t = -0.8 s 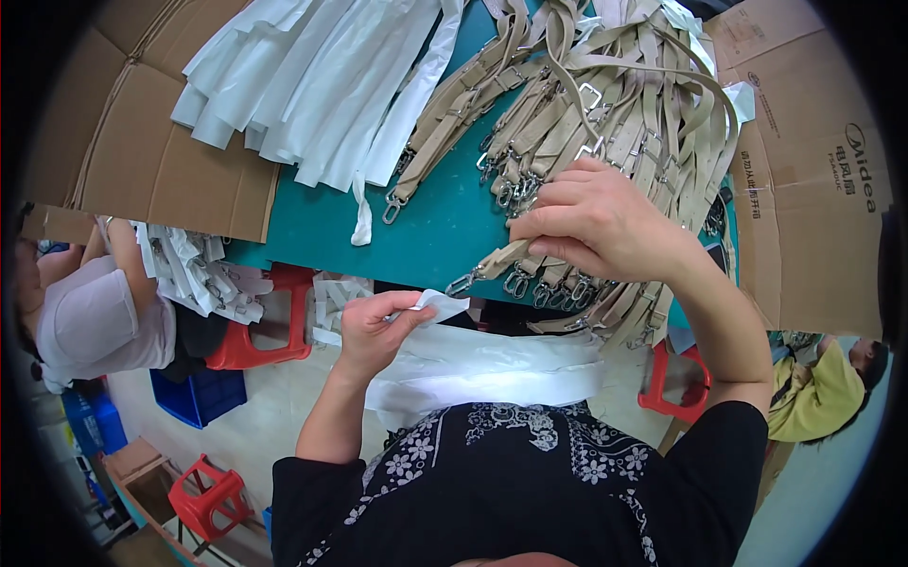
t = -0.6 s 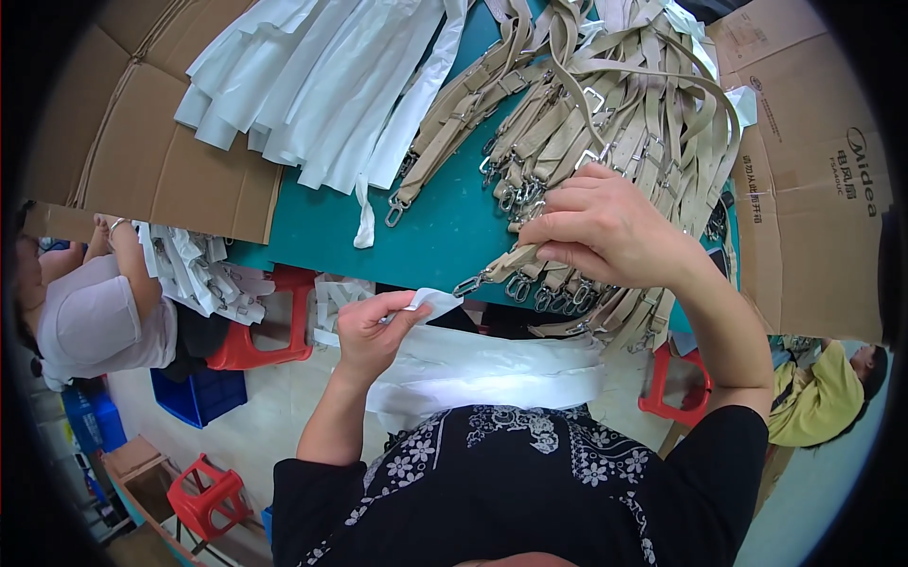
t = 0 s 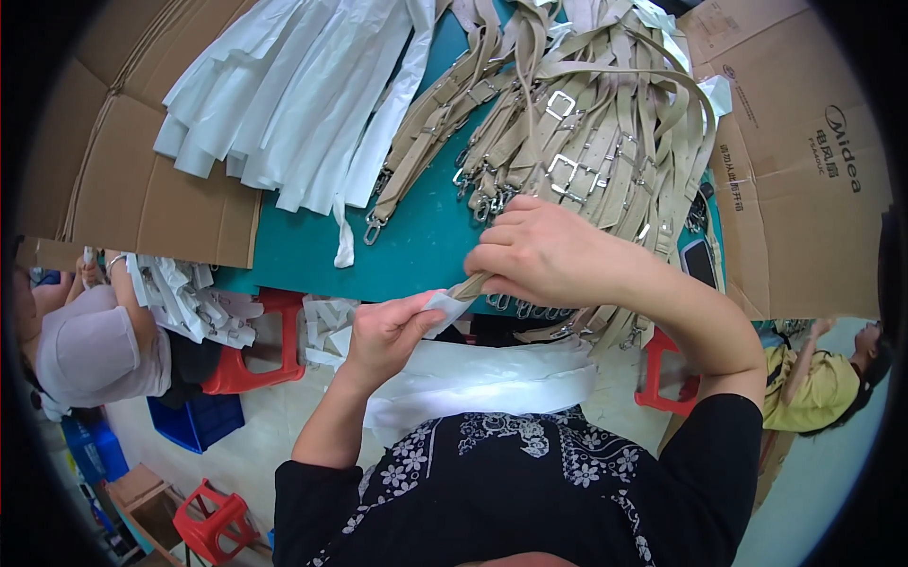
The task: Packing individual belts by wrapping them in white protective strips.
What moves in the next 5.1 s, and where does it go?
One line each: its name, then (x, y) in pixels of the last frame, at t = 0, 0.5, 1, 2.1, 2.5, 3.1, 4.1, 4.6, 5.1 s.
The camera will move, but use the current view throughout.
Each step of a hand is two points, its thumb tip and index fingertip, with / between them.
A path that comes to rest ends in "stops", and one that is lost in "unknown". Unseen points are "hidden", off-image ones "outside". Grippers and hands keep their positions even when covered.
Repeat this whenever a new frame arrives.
beige belt with metal clasp: (533, 163) (521, 127) (452, 170) (462, 191) (410, 285) (412, 276) (394, 328) hidden hidden
white protective sleeve: (443, 312) (416, 305) (383, 295) (375, 327) (391, 318) (374, 326) (378, 343) (441, 361) (498, 389)
left hand: (438, 315)/(436, 298) (411, 298)/(414, 288) (375, 285)/(385, 270) (362, 302)/(374, 302) (377, 302)/(387, 294) (358, 308)/(368, 304) (377, 316)/(378, 308) (370, 358)/(383, 342) (402, 406)/(386, 393)
right hand: (495, 285)/(483, 266) (480, 228)/(483, 206) (405, 304)/(410, 268) (426, 298)/(441, 275) (428, 279)/(449, 248) (456, 250)/(477, 223) (401, 342)/(376, 273) (523, 366)/(499, 341) (654, 380)/(652, 371)

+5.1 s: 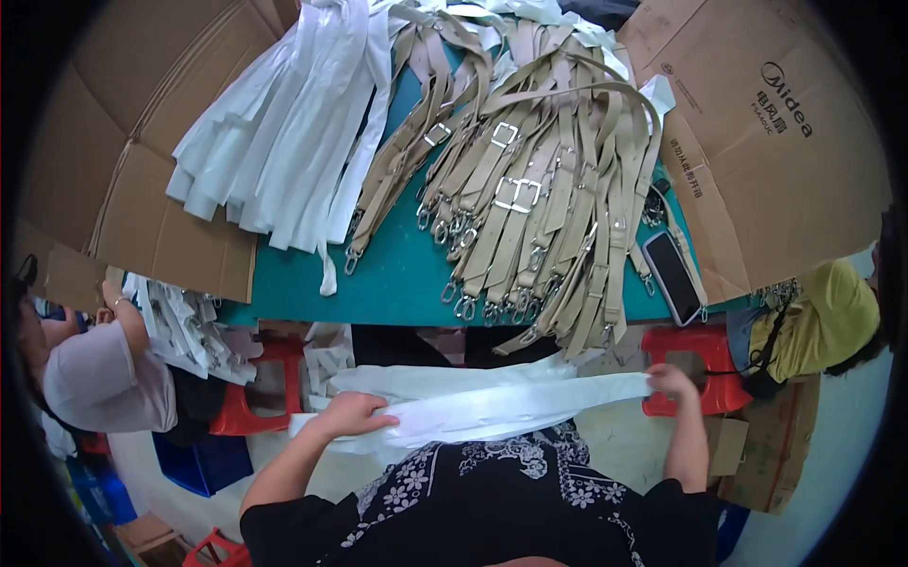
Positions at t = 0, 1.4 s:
bundle of white-wrapped belts: (454, 383) (478, 407)
left hand: (394, 425)/(380, 415) (489, 416)/(482, 365)
right hand: (650, 383)/(648, 375) (589, 373)/(562, 371)

